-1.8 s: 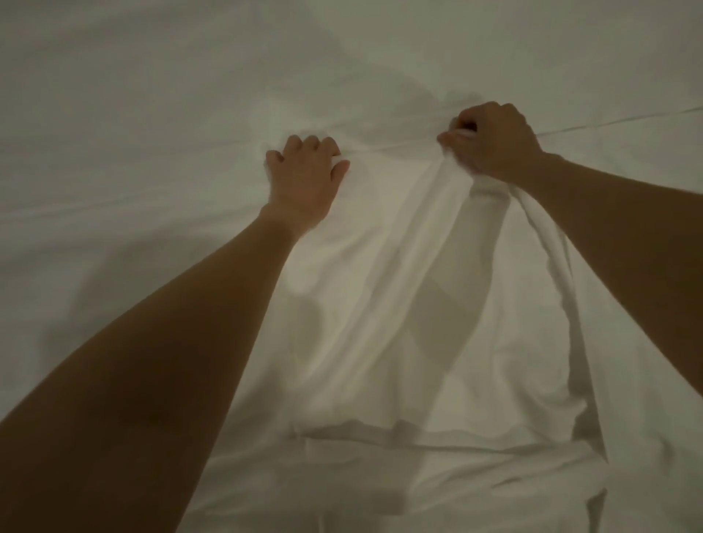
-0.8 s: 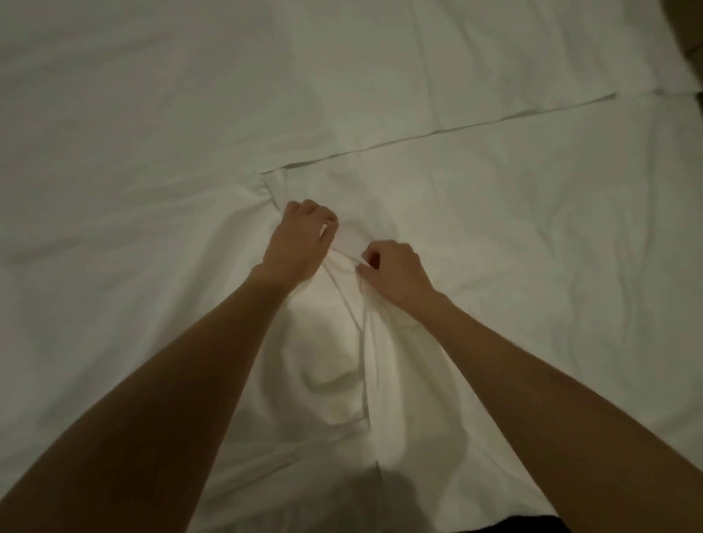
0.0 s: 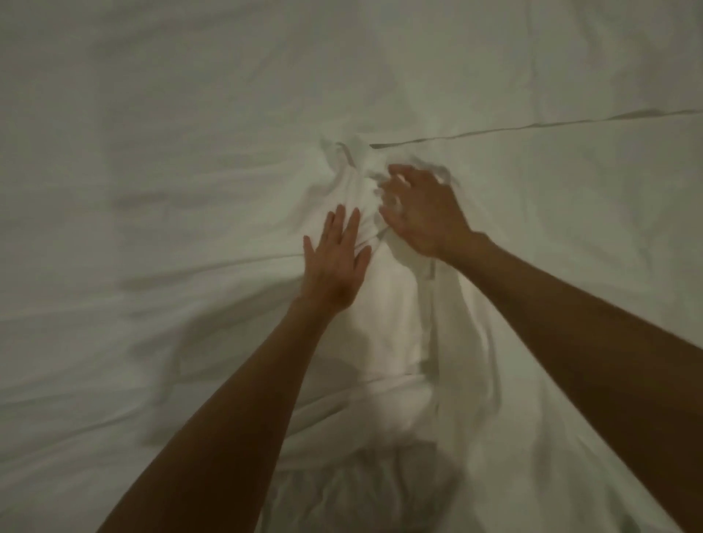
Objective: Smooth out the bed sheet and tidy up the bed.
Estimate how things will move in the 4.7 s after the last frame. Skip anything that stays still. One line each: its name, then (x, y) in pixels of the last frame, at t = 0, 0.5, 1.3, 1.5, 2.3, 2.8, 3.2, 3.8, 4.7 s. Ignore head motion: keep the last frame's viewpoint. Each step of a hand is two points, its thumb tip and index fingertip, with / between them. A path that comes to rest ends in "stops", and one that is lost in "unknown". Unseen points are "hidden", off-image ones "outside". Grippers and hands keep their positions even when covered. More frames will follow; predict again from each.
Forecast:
white bed sheet: (379, 264) (255, 285) (162, 381) (142, 387) (112, 403) (76, 419) (79, 404) (38, 422) (49, 413)
left hand: (368, 244)/(353, 210) (249, 397)/(256, 360) (147, 511)/(166, 505) (141, 493)/(162, 489) (111, 522)/(129, 503) (70, 529)/(85, 523) (83, 497)/(73, 484) outside/(43, 531) outside/(21, 521)
right hand: (384, 204)/(384, 180) (322, 364)/(344, 324) (227, 485)/(235, 505) (194, 481)/(203, 500) (202, 496)/(221, 496) (188, 522)/outside (161, 487)/(173, 469) (178, 517)/(202, 502) outside/(176, 529)

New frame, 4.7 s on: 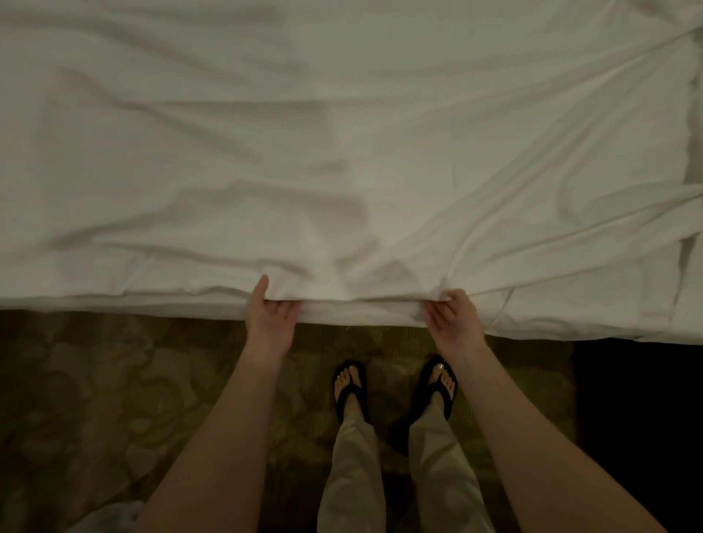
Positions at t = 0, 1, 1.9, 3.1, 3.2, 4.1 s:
white bed sheet: (351, 159) (246, 154) (226, 168) (337, 155) (364, 156) (574, 135)
left hand: (274, 275)/(281, 276) (168, 255)/(187, 254) (131, 276)/(142, 277) (355, 274)/(350, 280) (386, 269)/(380, 276) (590, 272)/(587, 284)
right hand: (435, 290)/(432, 293) (298, 270)/(300, 275) (296, 253)/(308, 266) (451, 256)/(456, 272) (500, 245)/(503, 265) (632, 273)/(608, 280)

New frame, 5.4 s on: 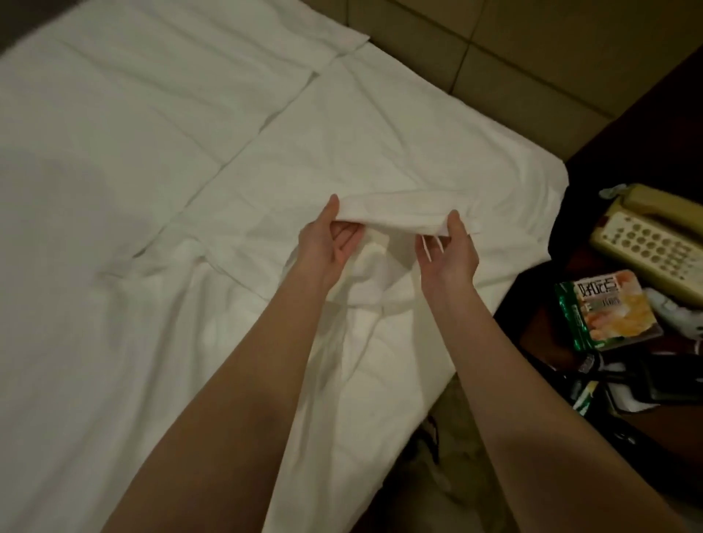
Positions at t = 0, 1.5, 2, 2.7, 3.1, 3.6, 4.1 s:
white bed sheet: (242, 242) (277, 129) (337, 141) (400, 149) (405, 146) (386, 161) (375, 168)
left hand: (341, 200)/(351, 206) (339, 90)/(339, 104) (410, 150)/(409, 153) (520, 148)/(523, 157) (526, 149)/(531, 162) (517, 165)/(526, 179) (511, 198)/(528, 214)
right hand: (444, 213)/(439, 214) (368, 80)/(368, 64) (454, 148)/(453, 134) (550, 161)/(546, 166) (552, 155)/(554, 167) (563, 167)/(563, 177) (530, 186)/(524, 204)

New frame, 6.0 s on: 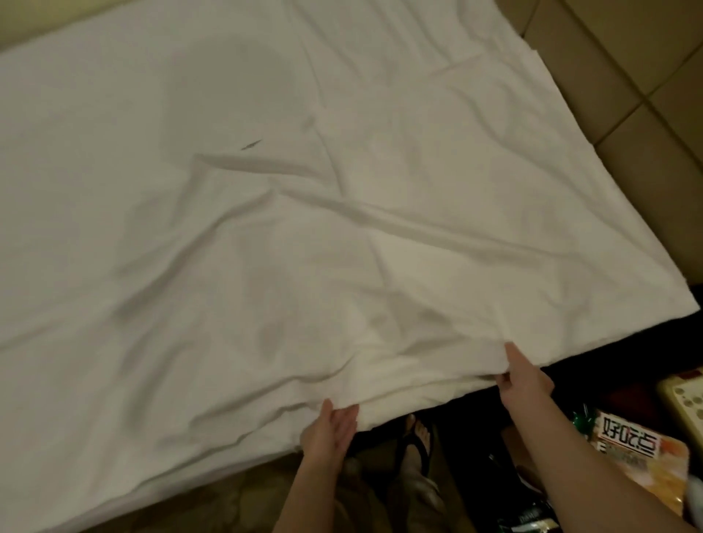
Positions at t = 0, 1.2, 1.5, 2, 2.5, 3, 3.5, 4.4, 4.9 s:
white bed sheet: (319, 236) (276, 188) (284, 181) (336, 154) (390, 145) (397, 156) (333, 175) (116, 263) (107, 273)
left hand: (335, 395)/(347, 405) (205, 148)/(203, 155) (211, 142)/(205, 159) (303, 110)/(297, 121) (392, 80)/(388, 92) (391, 81)/(386, 90) (297, 172)/(286, 153) (55, 225)/(51, 227) (43, 212)/(41, 213)
right hand: (501, 332)/(506, 341) (323, 122)/(334, 115) (323, 91)/(333, 98) (376, 75)/(391, 91) (453, 61)/(461, 77) (465, 67)/(478, 43) (342, 149)/(345, 125) (114, 192)/(134, 197) (104, 185)/(114, 176)

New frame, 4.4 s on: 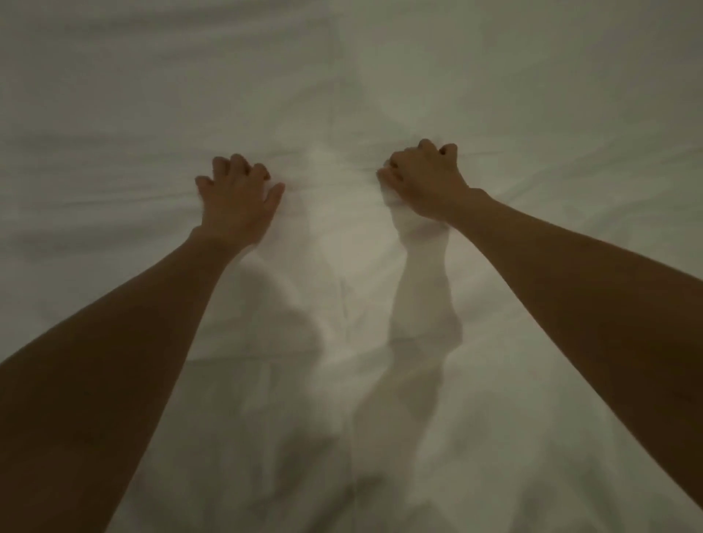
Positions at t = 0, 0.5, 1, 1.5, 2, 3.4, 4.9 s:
white bed sheet: (346, 264) (321, 269) (375, 290) (492, 352) (546, 396) (681, 446) outside
left hand: (276, 183)/(259, 178) (252, 152)/(239, 148) (342, 211)/(320, 172) (465, 503)/(423, 436) outside outside outside
right hand: (385, 161)/(397, 172) (365, 142)/(369, 126) (498, 163)/(534, 134) (553, 474)/(551, 413) outside outside outside

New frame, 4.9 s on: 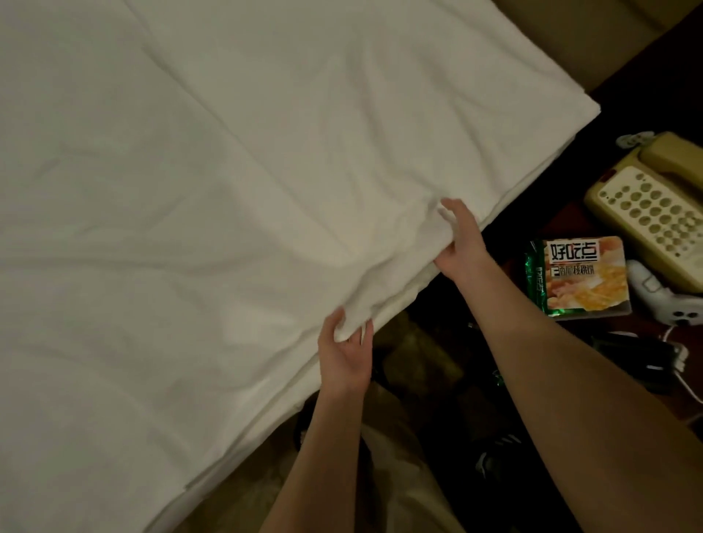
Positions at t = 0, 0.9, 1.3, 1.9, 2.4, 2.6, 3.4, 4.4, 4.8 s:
white bed sheet: (242, 209) (240, 201) (179, 257) (84, 348) (44, 400) (1, 442) outside outside outside
left hand: (351, 313)/(343, 308) (311, 346)/(313, 344) (220, 409)/(234, 402) (148, 478)/(176, 457) (97, 501)/(127, 477) outside/(86, 516) outside outside outside
right hand: (430, 204)/(429, 207) (407, 230)/(415, 233) (318, 319)/(332, 312) (241, 397)/(258, 392) (187, 424)/(217, 407) (113, 489)/(137, 473) outside outside outside

